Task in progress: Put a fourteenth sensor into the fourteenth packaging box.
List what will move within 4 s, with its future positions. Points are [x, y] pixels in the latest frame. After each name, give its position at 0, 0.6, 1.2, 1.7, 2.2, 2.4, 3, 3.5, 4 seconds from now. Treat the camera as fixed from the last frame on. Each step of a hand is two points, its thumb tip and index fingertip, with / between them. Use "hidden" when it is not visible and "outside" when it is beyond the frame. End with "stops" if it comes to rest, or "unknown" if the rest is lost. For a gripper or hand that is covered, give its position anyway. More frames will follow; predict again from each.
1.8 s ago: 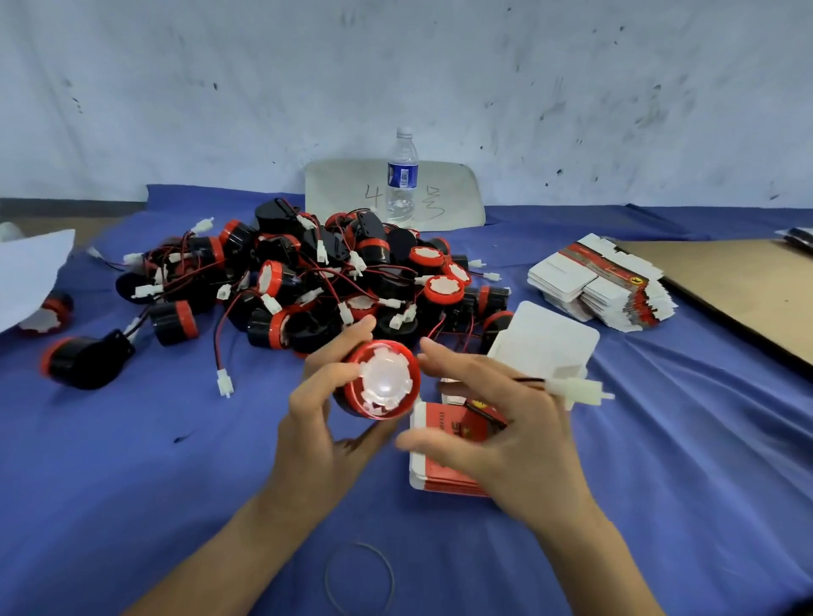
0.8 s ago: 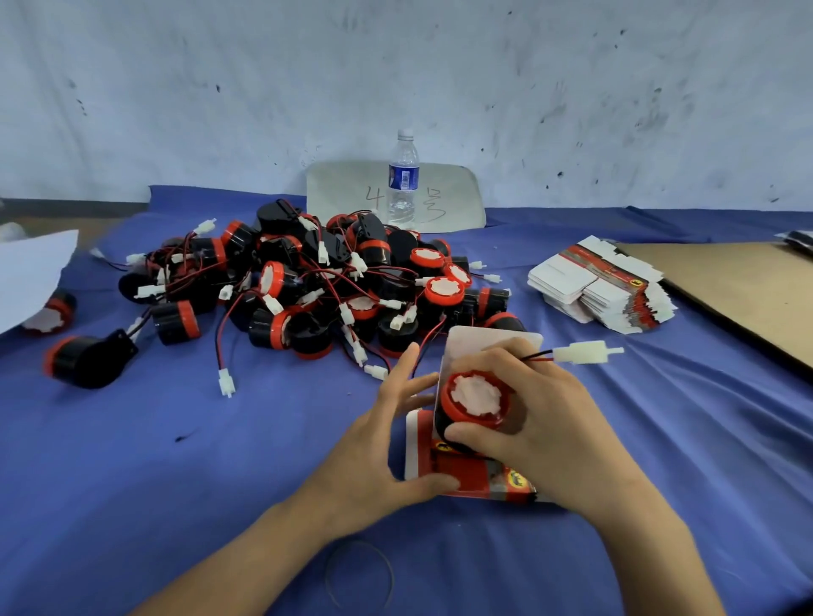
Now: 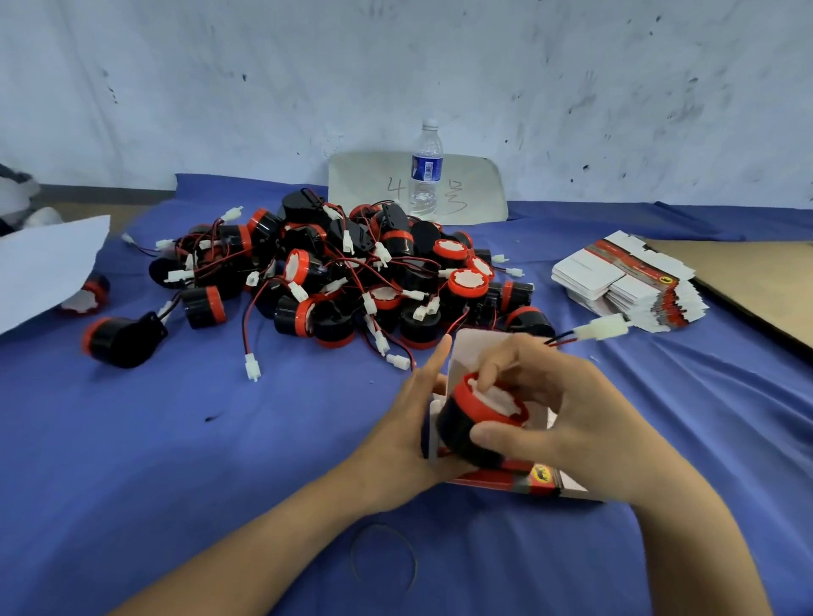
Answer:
black and red wired sensor: [480, 419] [450, 404] [459, 402] [451, 407] [451, 407] [453, 408] [458, 406] [457, 399] [458, 398]
red and white packaging box: [489, 438] [461, 412] [477, 409] [469, 413] [467, 413] [466, 414] [462, 415] [460, 409] [459, 408]
left hand: [480, 455]/[446, 335] [477, 449]/[451, 361] [473, 433]/[463, 386] [476, 439]/[455, 354] [479, 438]/[458, 354] [480, 440]/[461, 347] [483, 450]/[448, 336] [474, 430]/[438, 334] [473, 427]/[442, 332]
right hand: [464, 434]/[478, 393] [438, 403]/[458, 407] [532, 354]/[538, 307] [533, 343]/[543, 342] [513, 356]/[540, 353] [497, 367]/[497, 349] [487, 392]/[475, 374] [484, 390]/[468, 383] [493, 377]/[486, 369]

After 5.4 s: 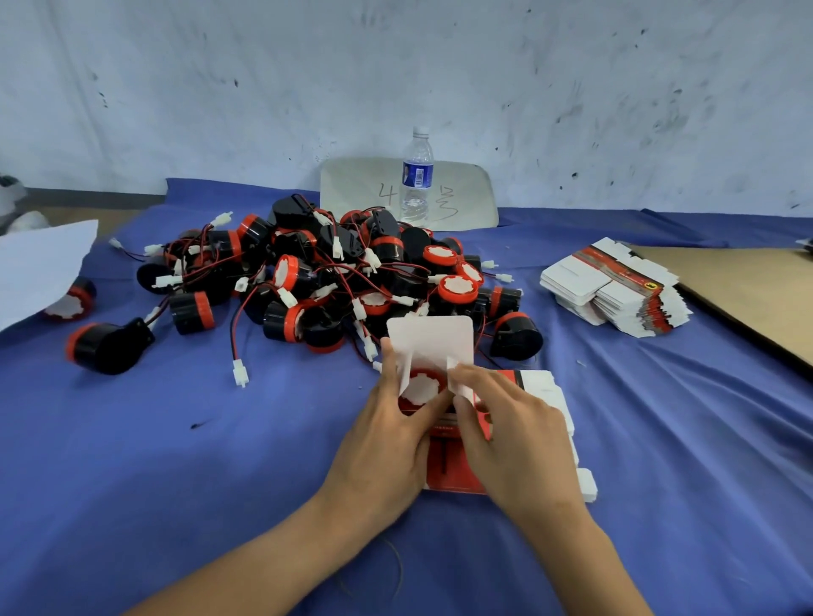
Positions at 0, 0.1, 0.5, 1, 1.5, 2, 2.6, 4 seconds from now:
red and white packaging box: [434, 400] [436, 400] [442, 395] [475, 420] [471, 416] [466, 413] [462, 411] [463, 405]
left hand: [431, 413]/[467, 369] [431, 413]/[459, 379] [422, 416]/[442, 397] [472, 451]/[482, 422] [463, 431]/[478, 415] [440, 415]/[432, 390] [420, 397]/[430, 389] [411, 407]/[432, 386]
right hand: [459, 396]/[447, 370] [453, 400]/[442, 382] [446, 395]/[441, 383] [496, 349]/[486, 349] [479, 372]/[469, 362] [456, 420]/[461, 410] [460, 416]/[438, 383] [459, 425]/[435, 394]

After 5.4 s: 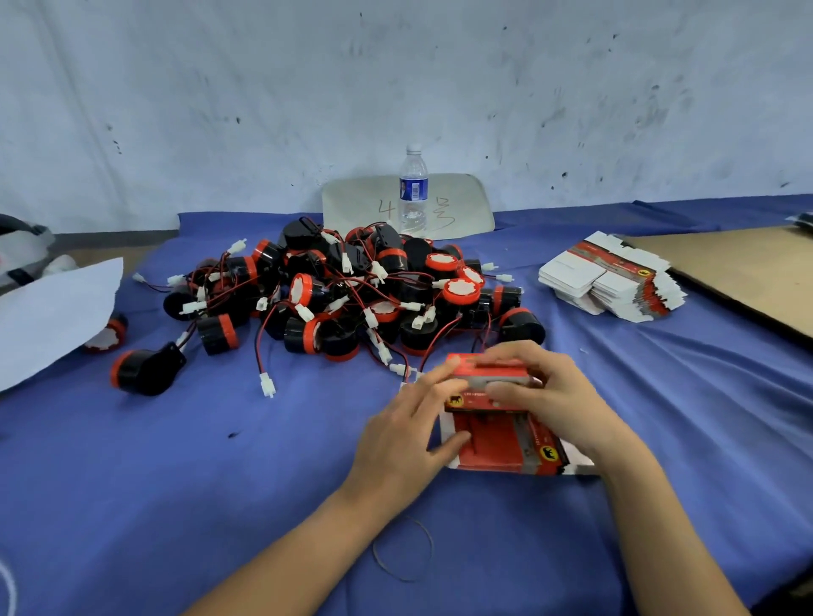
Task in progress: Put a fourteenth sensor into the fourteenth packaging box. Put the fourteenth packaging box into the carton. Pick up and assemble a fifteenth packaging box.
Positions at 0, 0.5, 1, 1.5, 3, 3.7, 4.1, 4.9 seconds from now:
red and white packaging box: hidden hidden [544, 429] [544, 429] [544, 429] [544, 429] [527, 426] [593, 343]
left hand: [470, 432]/[466, 375] [491, 439]/[460, 367] unknown
right hand: [482, 389]/[475, 362] [482, 423]/[496, 371] unknown

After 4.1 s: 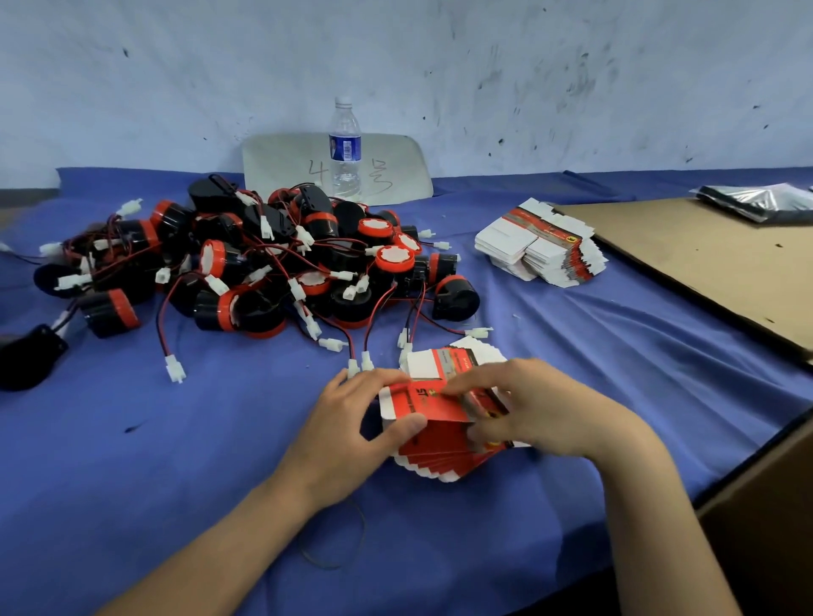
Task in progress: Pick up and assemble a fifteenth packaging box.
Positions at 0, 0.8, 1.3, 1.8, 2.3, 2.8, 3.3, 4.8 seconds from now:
red and white packaging box: [455, 396] [519, 307] [535, 329] [492, 380] [412, 393] [393, 378] [402, 390] [340, 387]
left hand: [425, 418]/[420, 376] [450, 464]/[472, 436] [451, 463]/[475, 436] [440, 431]/[447, 382] [390, 399]/[358, 309] [324, 342]/[298, 286] [426, 429]/[379, 312] [305, 367]/[315, 320]
right hand: [462, 429]/[432, 387] [565, 272]/[558, 267] [592, 272]/[583, 264] [537, 306]/[526, 307] [407, 359]/[425, 304] [435, 311]/[419, 289] [440, 307]/[402, 330] [343, 404]/[361, 355]

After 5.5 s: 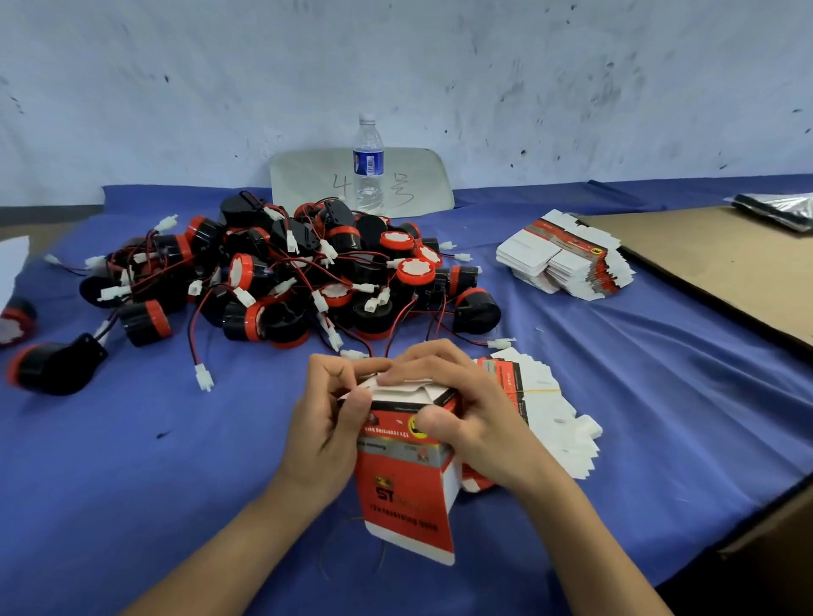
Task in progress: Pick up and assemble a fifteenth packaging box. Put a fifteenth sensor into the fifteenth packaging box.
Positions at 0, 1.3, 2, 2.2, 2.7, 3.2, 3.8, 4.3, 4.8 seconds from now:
red and white packaging box: [406, 434] [352, 357] [352, 433] [352, 434] [353, 436] [353, 436] [353, 436] [353, 436] [355, 429]
black and red wired sensor: [245, 321] [245, 321] [245, 321] [230, 318] [127, 272] [323, 337] [350, 362] [368, 366] [340, 424]
left hand: [365, 378]/[361, 378] [335, 335]/[349, 345] [276, 347]/[259, 322] [274, 335]/[259, 314] [185, 282]/[136, 302] [343, 363]/[293, 308] [387, 385]/[350, 316] [350, 365]/[344, 303] [329, 349]/[340, 313]
right hand: [400, 402]/[380, 377] [421, 392]/[398, 342] [412, 382]/[397, 382] [414, 380]/[397, 380] [434, 364]/[413, 365] [417, 342]/[429, 284] [357, 389]/[391, 328] [401, 382]/[412, 341] [340, 443]/[339, 428]

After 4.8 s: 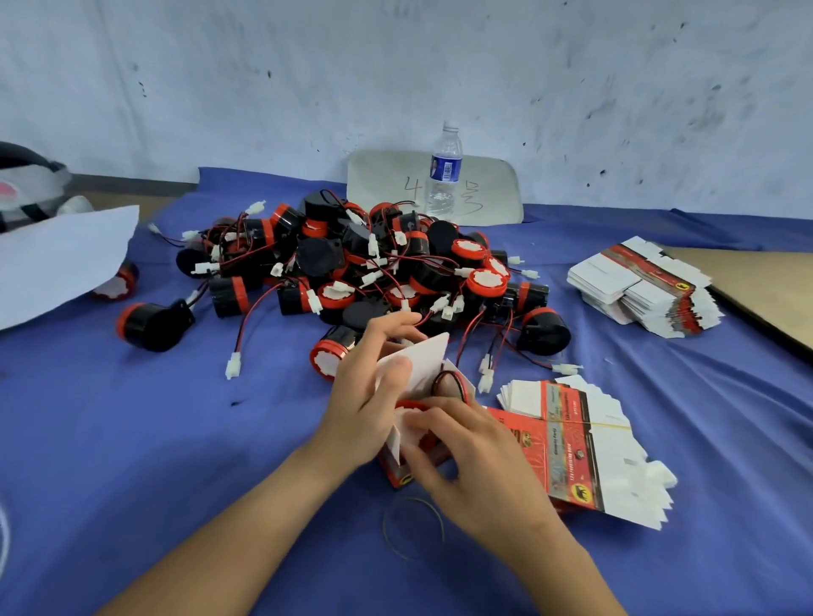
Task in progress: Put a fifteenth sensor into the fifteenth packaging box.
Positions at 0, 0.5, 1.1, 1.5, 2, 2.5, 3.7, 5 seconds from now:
red and white packaging box: [422, 432] [435, 426] [439, 427] [438, 428] [444, 428] [443, 427] [443, 429] [439, 451]
black and red wired sensor: [419, 425] [436, 425] [437, 426] [439, 425] [444, 427] [445, 423] [448, 433] hidden
left hand: [407, 349]/[420, 315] [444, 396]/[430, 353] [436, 401]/[444, 376] [438, 398]/[445, 373] [442, 399]/[448, 373] [442, 397]/[449, 368] [454, 396]/[454, 372] [437, 428]/[463, 389]
right hand: [404, 442]/[403, 427] [462, 400]/[453, 376] [482, 377]/[494, 359] [461, 406]/[458, 370] [464, 404]/[471, 406] [457, 399]/[450, 386] [462, 398]/[448, 394] [437, 448]/[432, 430]

